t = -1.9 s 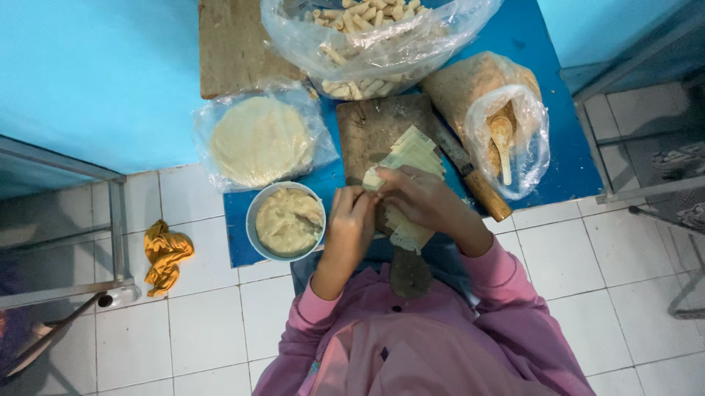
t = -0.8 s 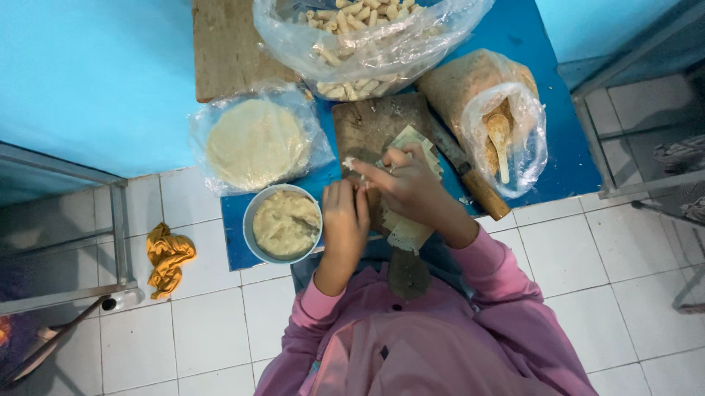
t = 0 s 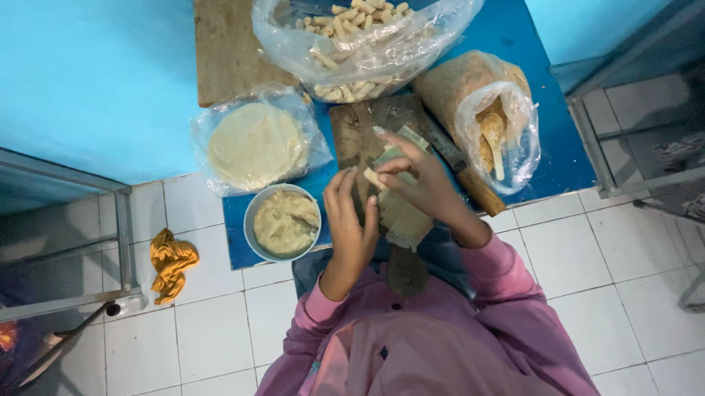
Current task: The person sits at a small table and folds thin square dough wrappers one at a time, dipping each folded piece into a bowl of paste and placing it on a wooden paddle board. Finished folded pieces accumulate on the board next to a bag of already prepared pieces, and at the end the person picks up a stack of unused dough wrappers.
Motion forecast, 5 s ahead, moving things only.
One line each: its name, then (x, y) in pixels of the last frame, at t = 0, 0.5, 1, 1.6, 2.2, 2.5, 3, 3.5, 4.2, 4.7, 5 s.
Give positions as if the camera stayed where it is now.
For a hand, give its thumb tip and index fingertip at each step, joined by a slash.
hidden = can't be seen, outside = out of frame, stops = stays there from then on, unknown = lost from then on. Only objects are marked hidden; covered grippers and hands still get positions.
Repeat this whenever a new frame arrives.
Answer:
white plastic spoon: (495, 142) (495, 142) (495, 142) (505, 146) (524, 141) (531, 122) (532, 138) (449, 217) (398, 264) (554, 167) (552, 140)
pale dough wrapper: (407, 225) (407, 225) (407, 225) (407, 225) (389, 244) (385, 244) stops
left hand: (372, 197)/(353, 172) (381, 243)/(366, 214) (382, 251)/(368, 240) (379, 255)/(372, 251) (353, 237)/(347, 230) (358, 249)/(349, 225) (353, 252)/(348, 230) (348, 252)/(344, 235) (353, 257)/(344, 235) stops
right hand: (383, 182)/(382, 143) (450, 166)/(405, 97) (547, 116)/(582, 83) (514, 181)/(546, 157) (553, 157)/(584, 132) (551, 138)/(584, 111) (576, 153)/(620, 123) (504, 213)/(526, 182) (447, 275)/(472, 268) (584, 200)/(660, 195) (540, 178)/(586, 155)

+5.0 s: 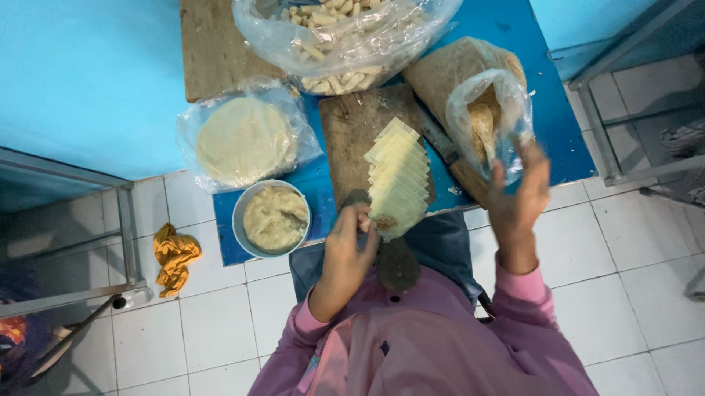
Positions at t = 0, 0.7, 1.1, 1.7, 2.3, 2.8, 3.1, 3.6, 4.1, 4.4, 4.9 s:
pale dough wrapper: (392, 217) (394, 215) (394, 216) (394, 218) (390, 212) (385, 206) (386, 209) (383, 203) (379, 204) (377, 203) (385, 198)
left hand: (372, 225)/(367, 210) (379, 228)/(383, 214) (387, 234)/(389, 221) (387, 236)/(388, 224) (385, 233)/(386, 221) (381, 229)/(384, 217) (383, 237)/(386, 221) (380, 225)/(383, 216) (378, 220)/(378, 213) (374, 210)/(373, 207) (385, 209)/(369, 183)
right hand: (501, 162)/(524, 145) (412, 224)/(421, 200) (405, 223)/(418, 201) (405, 242)/(401, 223) (401, 239)/(402, 203) (398, 223)/(394, 191) (403, 231)/(396, 210) (401, 218)/(388, 194) (389, 221)/(382, 199) (390, 212)/(378, 194) (403, 198)/(404, 159)

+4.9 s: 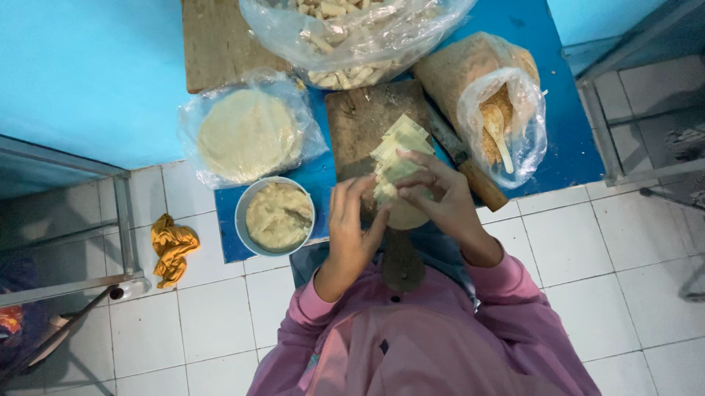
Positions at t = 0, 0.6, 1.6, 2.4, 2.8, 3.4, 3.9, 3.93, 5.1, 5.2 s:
white plastic spoon: (499, 137) (499, 137) (503, 129) (506, 131) (485, 170) (405, 212) (415, 215) (421, 211) (499, 146) (499, 146)
pale dough wrapper: (387, 192) (423, 91) hidden hidden hidden hidden hidden hidden hidden hidden
left hand: (386, 204)/(372, 177) (389, 214)/(374, 183) (381, 215)/(378, 210) (376, 222)/(372, 205) (373, 223)/(369, 205) (374, 218)/(369, 211) (378, 219)/(373, 210) (378, 219)/(375, 210) (384, 226)/(388, 216) (384, 227)/(388, 216)
right hand: (405, 194)/(407, 154) (442, 118)/(458, 37) (506, 138)/(534, 111) (541, 141)/(563, 127) (525, 173)/(543, 158) (444, 228)/(451, 226) (447, 258)/(456, 254) (457, 246)/(468, 245) (413, 225)/(438, 197) (412, 225)/(439, 196)

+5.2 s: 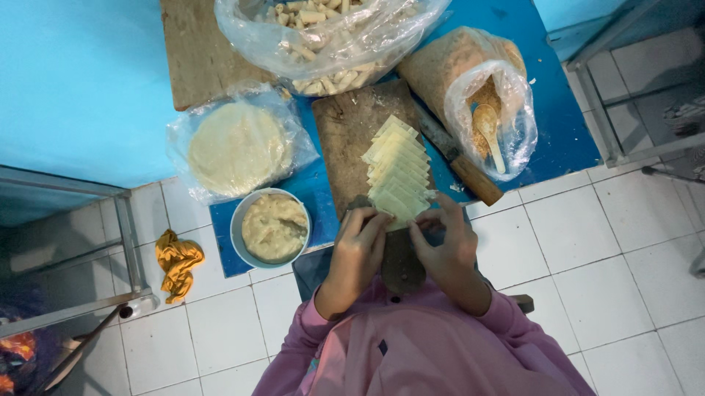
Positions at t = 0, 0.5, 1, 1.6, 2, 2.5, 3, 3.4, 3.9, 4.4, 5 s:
pale dough wrapper: (400, 207) (390, 203) (390, 207) (389, 208) (388, 205) (382, 201) (381, 197) (379, 194) (377, 191) (389, 198) outside
left hand: (383, 227)/(386, 216) (384, 225)/(383, 211) (384, 226)/(385, 214) (386, 240)/(385, 220) (378, 230)/(385, 215) (379, 222)/(382, 210) (378, 220)/(382, 209) (378, 209)/(379, 202) (373, 198)/(374, 189) (390, 207)/(380, 175) (387, 213)/(369, 184)
right hand: (411, 223)/(436, 193) (393, 224)/(403, 208) (393, 228)/(406, 217) (401, 226)/(403, 202) (400, 225)/(400, 201) (395, 220)/(393, 197) (398, 214)/(388, 182) (396, 211)/(384, 187) (388, 208)/(382, 180) (403, 200)/(409, 157) (448, 64)/outside

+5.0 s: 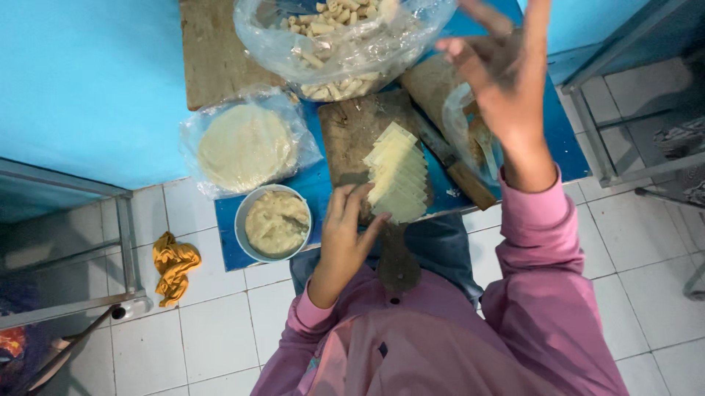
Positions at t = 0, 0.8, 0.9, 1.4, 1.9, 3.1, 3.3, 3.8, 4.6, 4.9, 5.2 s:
white plastic spoon: (486, 146) (485, 147) (491, 145) (489, 130) (507, 147) (424, 202) (511, 152) (488, 142) stops
left hand: (386, 215)/(370, 187) (379, 213)/(376, 206) (378, 212)/(376, 208) (380, 211)/(374, 198) (376, 217)/(369, 203) (377, 219)/(370, 207) (383, 219)/(377, 209) (385, 225)/(385, 214) (387, 224)/(387, 211) (388, 228)/(389, 215) (385, 233)/(386, 218)
right hand: (449, 76)/(490, 13) (495, 164)/(509, 149) (506, 156)/(519, 144) (502, 140)/(517, 132) (541, 151)/(563, 153) (459, 228)/(477, 228) (527, 172)/(551, 171) (414, 225)/(424, 206) (400, 224)/(413, 201) (399, 235)/(404, 211) (402, 232)/(397, 214)

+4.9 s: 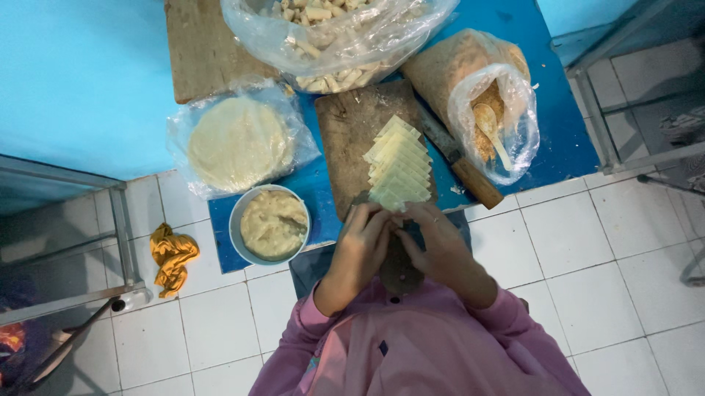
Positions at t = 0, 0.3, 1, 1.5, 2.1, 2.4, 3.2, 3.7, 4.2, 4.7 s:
left hand: (389, 225)/(390, 212) (385, 230)/(387, 216) (381, 218)/(385, 207) (384, 222)/(385, 210) (377, 217)/(383, 206) (376, 214)/(382, 203) (384, 207)/(378, 181) (387, 219)/(373, 187) (388, 212)/(374, 188) (385, 207)/(381, 203)
right hand: (399, 232)/(405, 207) (402, 229)/(398, 211) (401, 214)/(400, 182) (399, 219)/(398, 199) (393, 213)/(388, 193) (396, 210)/(393, 190) (404, 198)/(422, 153) (440, 143)/(418, 76) (506, 149)/(528, 126) (502, 139)/(523, 118)

